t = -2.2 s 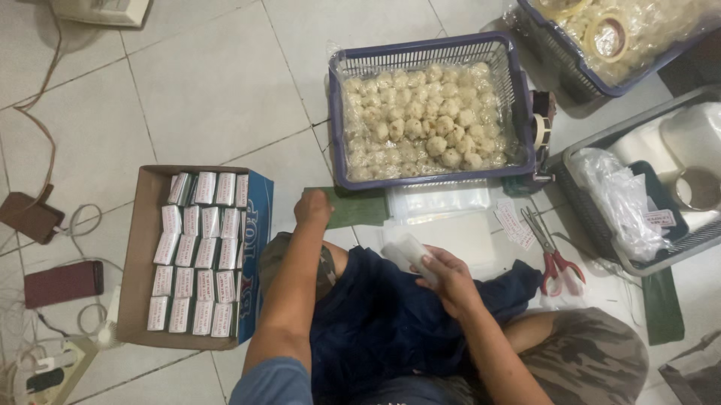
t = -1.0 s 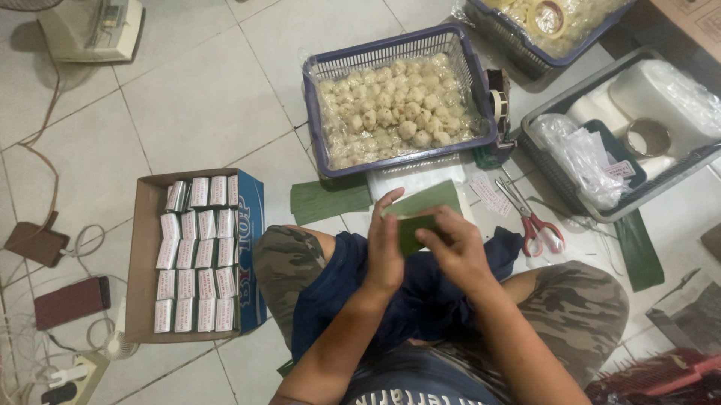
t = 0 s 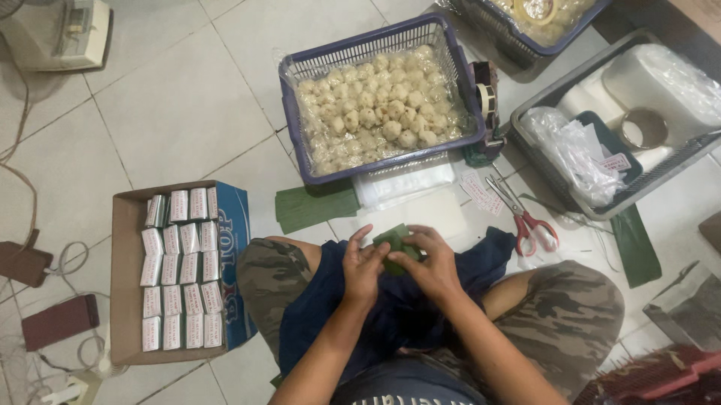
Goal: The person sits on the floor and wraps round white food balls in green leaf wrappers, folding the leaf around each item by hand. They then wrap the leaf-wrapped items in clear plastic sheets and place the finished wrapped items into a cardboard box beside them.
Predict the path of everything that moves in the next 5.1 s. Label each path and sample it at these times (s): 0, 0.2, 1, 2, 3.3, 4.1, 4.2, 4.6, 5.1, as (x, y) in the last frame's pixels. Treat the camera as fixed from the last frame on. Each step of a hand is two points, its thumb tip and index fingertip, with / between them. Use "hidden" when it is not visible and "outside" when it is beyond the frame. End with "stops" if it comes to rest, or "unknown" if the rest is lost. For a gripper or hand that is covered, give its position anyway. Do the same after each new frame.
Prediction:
green leaf wrapper: (395, 247) (401, 243) (405, 198) (398, 233) (395, 235) (391, 237) (388, 237) (371, 243) (372, 251)
white label with red print: hidden hidden hidden hidden hidden hidden hidden (450, 213) (393, 252)
left hand: (385, 247)/(372, 228) (390, 236)/(383, 226) (352, 195)/(352, 196) (390, 234)/(381, 220) (401, 229)/(395, 211) (397, 230)/(389, 212) (395, 230)/(386, 213) (379, 236)/(373, 220) (385, 252)/(377, 224)
right hand: (392, 255)/(403, 239) (402, 246)/(410, 235) (403, 197)/(410, 184) (410, 234)/(411, 220) (470, 199)/(476, 191) (466, 199)/(468, 198) (468, 199)/(470, 199) (474, 215)/(464, 214) (400, 246)/(404, 231)

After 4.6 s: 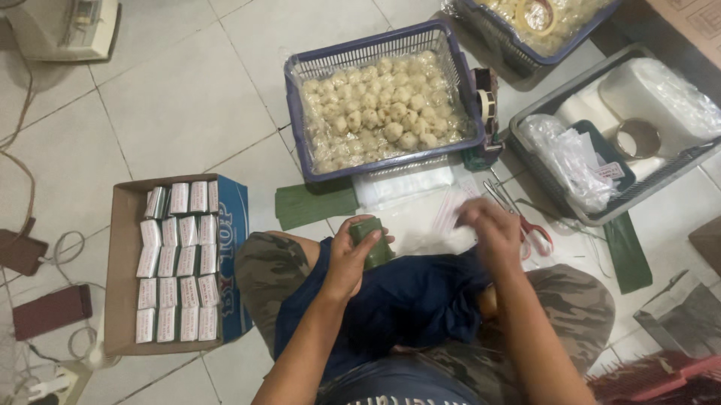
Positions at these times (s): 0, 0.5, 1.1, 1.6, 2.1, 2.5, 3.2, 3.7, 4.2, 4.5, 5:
green leaf wrapper: (370, 241) (366, 251) (373, 247) (375, 237) (387, 221) (418, 227) (428, 209) (412, 213) (380, 256) (326, 253) (136, 197)
white label with red print: (448, 214) (392, 250) (403, 241) (388, 241) (395, 217) hidden hidden hidden hidden hidden hidden
left hand: (378, 234)/(373, 219) (383, 249)/(377, 222) (385, 241)/(382, 218) (393, 238)/(384, 212) (397, 232)/(391, 208) (402, 226)/(403, 223) (415, 228)/(415, 219) (407, 235)/(408, 226) (386, 265)/(378, 241) (338, 259)/(325, 240) (162, 209)/(160, 206)
right hand: (472, 217)/(463, 215) (399, 244)/(403, 229) (413, 234)/(415, 225) (402, 237)/(402, 224) (410, 246)/(405, 216) (499, 150)/(504, 143) (495, 166)/(498, 165) (434, 220)/(432, 223) (403, 252)/(394, 234) (360, 254)/(355, 214) (381, 265)/(377, 244)

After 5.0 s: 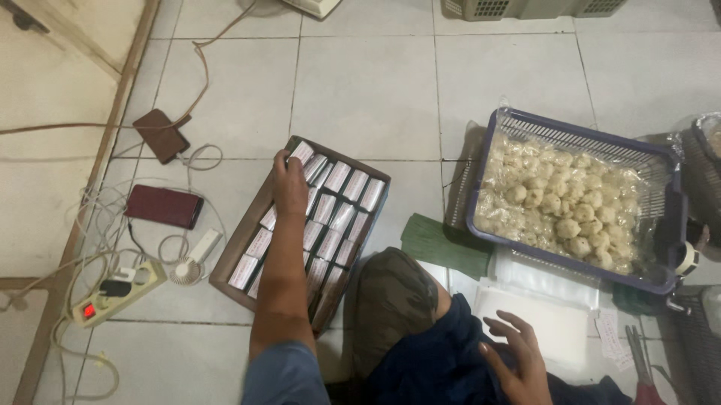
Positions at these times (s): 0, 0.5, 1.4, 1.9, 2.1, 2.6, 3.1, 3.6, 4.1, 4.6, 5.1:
red-handled scissors: (644, 380) (644, 380) (644, 380) (644, 380) (644, 380) (644, 380) (644, 380) (620, 378) (642, 383) stops
clear plastic sheet: hidden hidden hidden hidden hidden (526, 321) (526, 321) (526, 321) (527, 326) (478, 294) (509, 181)
left hand: (298, 169)/(299, 167) (316, 176)/(302, 163) (288, 173)/(280, 167) (314, 177)/(280, 173) (306, 171)/(265, 177) (524, 343)/(525, 339) (517, 343)/(505, 336) (525, 343)/(519, 323) (521, 316)/(515, 306) (479, 281)/(481, 275) (492, 196)/(504, 182)
right hand: (482, 347)/(487, 323) (474, 348)/(478, 324) (476, 347)/(480, 328) (476, 348)/(481, 328) (493, 351)/(497, 331) (621, 366)/(624, 362) (582, 342)/(583, 338) (614, 372)/(634, 385) (566, 350)/(556, 335) (591, 336)/(577, 313) (552, 333)/(539, 316)

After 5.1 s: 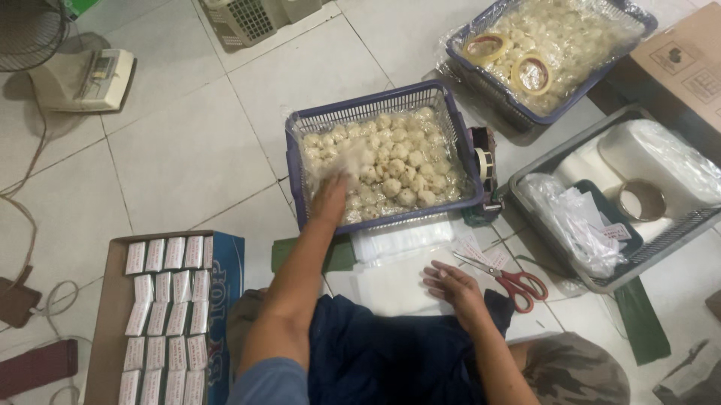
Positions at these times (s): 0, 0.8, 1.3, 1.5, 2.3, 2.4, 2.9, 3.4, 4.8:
clear plastic sheet: (347, 166) (378, 244) (397, 276) (384, 283) (391, 298) (394, 293) (386, 289) (392, 289) (383, 301)
round white food ball: hidden (389, 240) (396, 290) (383, 292) (377, 301) (380, 299) (385, 295) (390, 290) (384, 300)
green leaf wrapper: hidden hidden hidden hidden hidden hidden hidden (312, 257) (356, 306)
left hand: (343, 185)/(346, 168) (386, 239)/(382, 225) (378, 293)/(381, 262) (384, 291)/(393, 254) (366, 300)/(366, 261) (383, 301)/(366, 261) (391, 306)/(393, 270) (394, 290)/(378, 264) (336, 275)/(357, 281)
right hand: (442, 273)/(432, 263) (411, 280)/(420, 255) (402, 301)/(408, 275) (395, 308)/(396, 288) (391, 319)/(393, 312) (396, 304)/(398, 305) (389, 311)/(403, 287) (397, 300)/(416, 268) (392, 307)/(391, 283)

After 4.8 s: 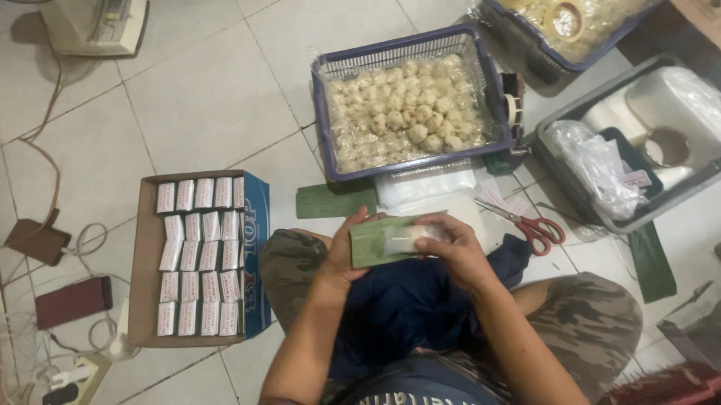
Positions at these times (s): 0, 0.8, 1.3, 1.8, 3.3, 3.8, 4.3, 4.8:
red-handled scissors: (525, 224) (525, 224) (525, 224) (525, 224) (525, 224) (525, 224) (543, 226) (538, 221)
green leaf wrapper: (385, 242) (431, 224) (427, 233) (421, 234) (416, 223) (415, 228) (404, 234) (403, 234)
left hand: (364, 215)/(384, 222) (425, 234)/(421, 211) (418, 240)/(421, 215) (412, 224)/(405, 219) (404, 222)/(399, 213) (421, 233)/(415, 215) (411, 229)/(405, 216) (411, 229)/(404, 213)
right hand: (420, 244)/(417, 224) (435, 239)/(444, 221) (430, 246)/(435, 226) (426, 239)/(431, 230) (426, 227)/(431, 216) (429, 229)/(429, 224) (505, 223)/(506, 219) (515, 224)/(521, 215)

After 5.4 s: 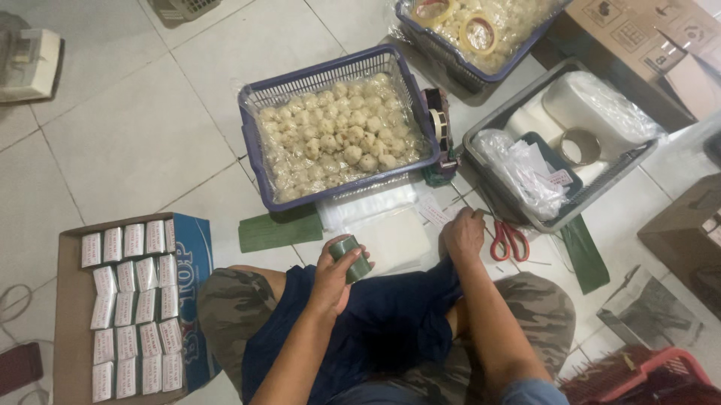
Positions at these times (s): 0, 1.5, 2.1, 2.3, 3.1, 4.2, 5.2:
green leaf wrapper: (350, 258) (330, 276) (333, 267) (345, 259) (373, 254) (367, 262) (202, 271)
left hand: (357, 253)/(350, 237) (344, 274)/(332, 242) (347, 262)/(331, 238) (355, 265)/(342, 236) (358, 247)/(358, 244) (359, 273)/(354, 261) (212, 262)/(206, 262)
right hand: (454, 222)/(461, 217) (360, 262)/(359, 250) (345, 297)/(352, 259) (360, 279)/(357, 252) (454, 164)/(452, 163) (375, 274)/(375, 248) (350, 267)/(349, 245)

